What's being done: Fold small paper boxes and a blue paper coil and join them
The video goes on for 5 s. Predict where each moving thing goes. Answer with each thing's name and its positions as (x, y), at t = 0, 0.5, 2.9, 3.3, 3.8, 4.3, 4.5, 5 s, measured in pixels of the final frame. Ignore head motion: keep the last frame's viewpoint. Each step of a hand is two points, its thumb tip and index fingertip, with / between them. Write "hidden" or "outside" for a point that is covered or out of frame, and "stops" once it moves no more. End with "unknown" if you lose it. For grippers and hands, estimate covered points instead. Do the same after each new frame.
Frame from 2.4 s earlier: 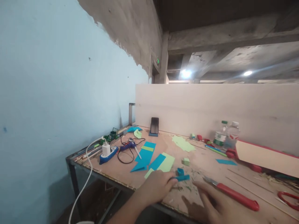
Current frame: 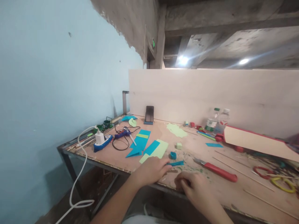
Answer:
blue paper strip: (177, 164) (177, 163) (178, 164) (177, 170) (178, 171) (180, 165) (177, 163) (181, 160)
left hand: (170, 167)/(168, 170) (170, 166)/(167, 169) (172, 167)/(171, 168) (173, 170)/(169, 175) (173, 169)/(167, 178) (169, 157)/(167, 165) (167, 154)/(160, 164) (160, 153)/(160, 152)
right hand: (183, 181)/(176, 188) (185, 176)/(176, 176) (184, 165)/(182, 162) (181, 168)/(183, 177) (182, 168)/(185, 180) (188, 165)/(189, 178) (188, 165)/(190, 179) (193, 162)/(192, 171)

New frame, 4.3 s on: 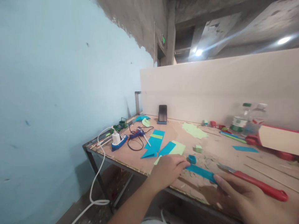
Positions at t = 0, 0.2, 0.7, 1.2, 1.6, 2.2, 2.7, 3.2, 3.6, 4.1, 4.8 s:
blue paper strip: (202, 172) (199, 170) (204, 167) (201, 174) (199, 178) (199, 181) (198, 184) (198, 184) (197, 186) stops
left hand: (188, 162)/(186, 171) (186, 159)/(177, 170) (177, 157)/(177, 155) (185, 170)/(182, 170) (185, 172)/(182, 169) (191, 177)/(187, 181) (192, 178)/(188, 185) (194, 185)/(188, 192) (194, 185)/(188, 194) (194, 186)/(186, 194) (194, 183)/(184, 192)
right hand: (214, 175)/(216, 191) (213, 174)/(217, 191) (220, 171)/(219, 182) (217, 174)/(211, 171) (201, 186)/(201, 186) (201, 186)/(201, 189) (199, 190)/(195, 190) (198, 191)/(198, 197) (198, 189)/(199, 198) (198, 189)/(197, 193) (196, 191)/(210, 209)

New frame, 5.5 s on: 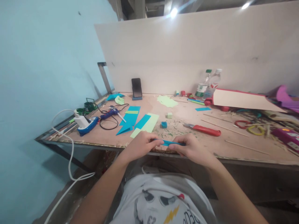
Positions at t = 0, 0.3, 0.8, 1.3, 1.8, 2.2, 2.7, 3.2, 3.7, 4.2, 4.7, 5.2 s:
blue paper strip: (168, 143) (168, 143) (167, 140) (166, 137) (166, 141) (167, 141) (167, 140) (167, 139) (165, 139) (166, 138) (165, 138) (167, 143)
left hand: (163, 142)/(157, 149) (162, 141)/(155, 149) (159, 137)/(152, 147) (159, 135)/(151, 145) (163, 140)/(158, 149) (163, 139)/(158, 148) (164, 144)/(162, 143) (163, 141)/(161, 142) (161, 139)/(159, 142) (161, 138)/(161, 142) (159, 138)/(159, 143) (164, 143)/(165, 146)
right hand: (168, 146)/(180, 155) (169, 145)/(181, 154) (171, 141)/(184, 154) (172, 136)/(181, 148) (168, 142)/(174, 150) (167, 141)/(171, 146) (169, 141)/(173, 148) (169, 143)/(168, 138) (171, 140)/(169, 143) (173, 140)/(169, 139) (171, 140)/(170, 146) (167, 145)/(164, 149)

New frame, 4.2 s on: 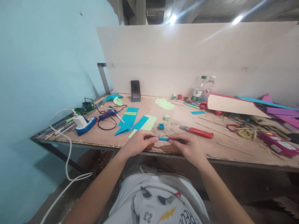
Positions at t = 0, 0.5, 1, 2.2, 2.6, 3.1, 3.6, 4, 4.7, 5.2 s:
left hand: (158, 139)/(158, 143) (157, 138)/(156, 144) (161, 144)/(162, 147) (149, 139)/(148, 146) (148, 139)/(146, 145) (152, 141)/(149, 148) (158, 145)/(159, 148) (161, 144)/(162, 146) (161, 143)/(163, 146) (161, 143)/(161, 144)
right hand: (169, 141)/(166, 140) (167, 141)/(166, 147) (164, 146)/(160, 149) (168, 142)/(171, 153) (168, 142)/(169, 151) (169, 142)/(169, 149) (167, 143)/(164, 146) (168, 143)/(164, 146) (165, 143)/(161, 147) (164, 141)/(161, 144)

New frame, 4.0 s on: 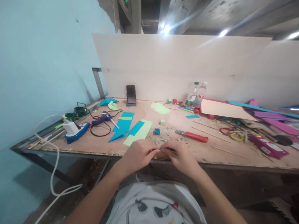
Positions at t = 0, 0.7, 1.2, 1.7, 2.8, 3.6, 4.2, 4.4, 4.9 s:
blue paper strip: (160, 149) (159, 148) (157, 146) (158, 147) (158, 146) (161, 139) (158, 137) stops
left hand: (157, 150)/(158, 152) (157, 149)/(159, 152) (157, 149)/(157, 150) (157, 150)/(156, 151) (153, 147)/(154, 143) (150, 142)/(148, 142) (149, 140)/(148, 140) (149, 140)/(148, 141) (152, 142)/(150, 142)
right hand: (164, 149)/(160, 152) (161, 149)/(157, 153) (160, 146)/(157, 150) (159, 147)/(157, 152) (162, 144)/(159, 145) (171, 133)/(169, 137) (167, 140)/(166, 140) (168, 139)/(167, 141) (165, 142)/(165, 142)

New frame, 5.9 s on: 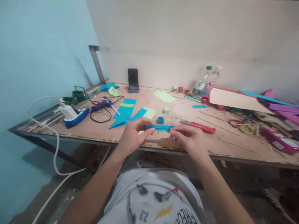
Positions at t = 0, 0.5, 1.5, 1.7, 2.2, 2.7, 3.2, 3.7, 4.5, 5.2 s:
blue paper strip: (160, 128) (163, 130) (162, 134) (162, 133) (162, 134) (162, 134) (160, 132) stops
left hand: (155, 129)/(154, 127) (157, 132)/(158, 129) (159, 136)/(160, 139) (160, 136)/(160, 138) (159, 135)/(160, 135) (159, 134)/(159, 133) (156, 132)/(154, 135) (157, 131)/(153, 134) (156, 132)/(151, 138) (156, 130)/(151, 137)
right hand: (169, 131)/(169, 131) (167, 132)/(167, 130) (162, 138)/(162, 133) (163, 137)/(163, 134) (164, 136)/(163, 135) (164, 136)/(164, 134) (165, 135)/(166, 133) (163, 136)/(168, 142) (165, 135)/(168, 141) (165, 133)/(169, 143)

